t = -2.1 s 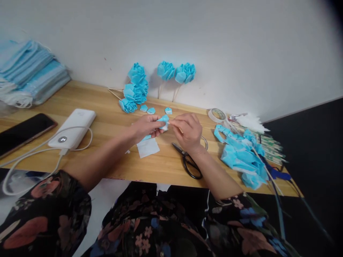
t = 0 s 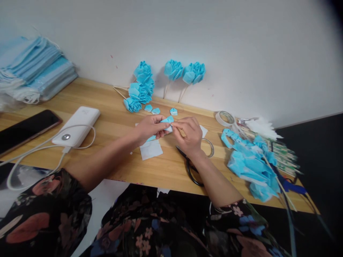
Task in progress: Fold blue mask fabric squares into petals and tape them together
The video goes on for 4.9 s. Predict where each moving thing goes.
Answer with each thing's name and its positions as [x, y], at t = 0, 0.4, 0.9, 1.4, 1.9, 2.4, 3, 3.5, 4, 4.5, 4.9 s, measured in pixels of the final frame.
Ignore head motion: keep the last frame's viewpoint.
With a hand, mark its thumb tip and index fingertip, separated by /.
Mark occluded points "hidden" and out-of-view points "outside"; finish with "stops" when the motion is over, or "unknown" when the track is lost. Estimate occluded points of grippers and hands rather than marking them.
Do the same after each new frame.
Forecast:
right hand: [174, 125]/[170, 126] [173, 125]/[170, 125] [176, 126]/[167, 123] [171, 129]/[169, 118] [174, 126]/[173, 116] [174, 127]/[172, 117] [176, 125]/[174, 116] [173, 127]/[171, 118] [184, 142]/[180, 143] [180, 147]/[176, 148] [183, 142]/[181, 144]

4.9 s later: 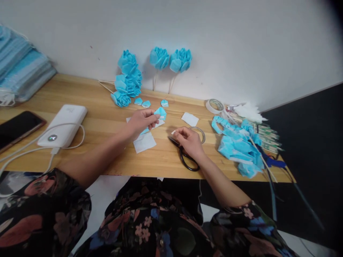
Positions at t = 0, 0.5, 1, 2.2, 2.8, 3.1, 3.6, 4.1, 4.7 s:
folded blue fabric petal: [160, 114] [162, 117] [163, 120] [162, 117] [163, 118] [164, 119] [164, 120] [164, 122] [164, 116]
left hand: [161, 116]/[158, 120] [163, 119]/[160, 124] [165, 122]/[161, 127] [164, 120]/[162, 125] [164, 119]/[162, 123] [165, 121]/[163, 121] [164, 123]/[158, 126] [163, 120]/[159, 124] [162, 113]/[158, 119]
right hand: [175, 131]/[174, 134] [170, 116]/[164, 117] [172, 117]/[167, 117] [170, 119]/[163, 119] [169, 117]/[166, 107] [164, 122]/[162, 110] stops

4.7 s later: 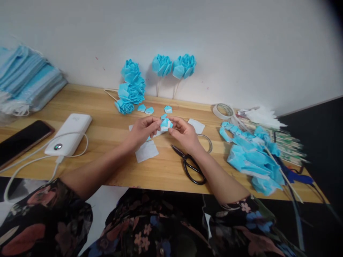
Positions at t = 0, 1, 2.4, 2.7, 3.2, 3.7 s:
left hand: [164, 122]/[160, 128] [167, 129]/[162, 130] [166, 128]/[162, 132] [168, 131]/[165, 133] [166, 131]/[162, 133] [167, 127]/[163, 129]
right hand: [168, 129]/[165, 119] [165, 132]/[167, 134] [166, 131]/[168, 133] [168, 128]/[169, 130] stops

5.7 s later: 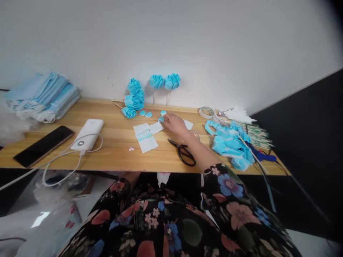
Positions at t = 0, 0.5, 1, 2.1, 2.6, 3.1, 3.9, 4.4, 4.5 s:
folded blue fabric petal: [161, 119] [162, 114] [161, 101] [158, 118] [156, 119] [160, 113] [159, 108] stops
right hand: [166, 122]/[163, 119] [166, 114]/[165, 118] [163, 102]/[166, 106] [162, 117]/[159, 119] [173, 111]/[169, 109] [175, 112]/[171, 110] [166, 119]/[162, 110] [167, 114]/[164, 105] [172, 112]/[168, 105]

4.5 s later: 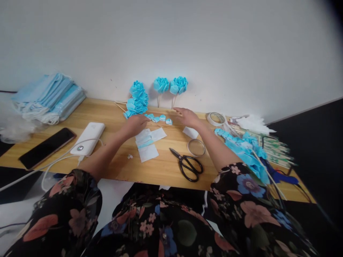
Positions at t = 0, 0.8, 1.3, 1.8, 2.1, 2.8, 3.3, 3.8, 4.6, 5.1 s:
white and blue mask fabric square: [190, 132] [190, 134] [176, 128] [172, 122] [174, 114] [181, 101] [181, 97] [180, 95] [188, 96] [194, 98]
left hand: [146, 121]/[150, 121] [150, 135]/[154, 136] [172, 125]/[171, 119] [170, 114]/[166, 120] [169, 109]/[164, 116] [171, 103]/[166, 111] [173, 100]/[168, 111] [168, 99]/[164, 111] [174, 103]/[168, 113] [177, 102]/[172, 115]
right hand: [176, 117]/[173, 109] [193, 129]/[191, 130] [179, 122]/[177, 124] [174, 118]/[171, 118] [175, 108]/[173, 114] [177, 104]/[173, 109] [179, 107]/[178, 110] [180, 102]/[175, 100] [182, 100]/[185, 113] [184, 99]/[183, 111]

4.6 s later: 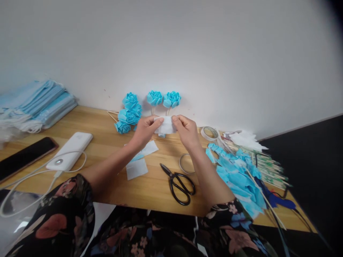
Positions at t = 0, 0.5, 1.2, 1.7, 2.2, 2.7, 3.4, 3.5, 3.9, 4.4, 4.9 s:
white and blue mask fabric square: [165, 125] [167, 125] [163, 120] [163, 120] [164, 119] [167, 118] [168, 120] [169, 121] [169, 121] [164, 123] [164, 123]
left hand: [165, 118]/[159, 128] [168, 118]/[162, 130] [164, 115]/[167, 121] [162, 114]/[163, 120] [164, 112]/[167, 117] [166, 121]/[166, 112] [164, 123]/[165, 108] [163, 123]/[165, 107] [165, 119]/[165, 115] [161, 114]/[158, 122] [160, 114]/[159, 121]
right hand: [173, 116]/[177, 128] [174, 115]/[174, 127] [176, 126]/[169, 120] [171, 123]/[172, 125] [172, 121]/[174, 122] [172, 121]/[174, 109] [173, 122]/[171, 119] [174, 123]/[173, 120] [171, 123]/[170, 121] [169, 125]/[169, 125] [169, 125]/[169, 126]

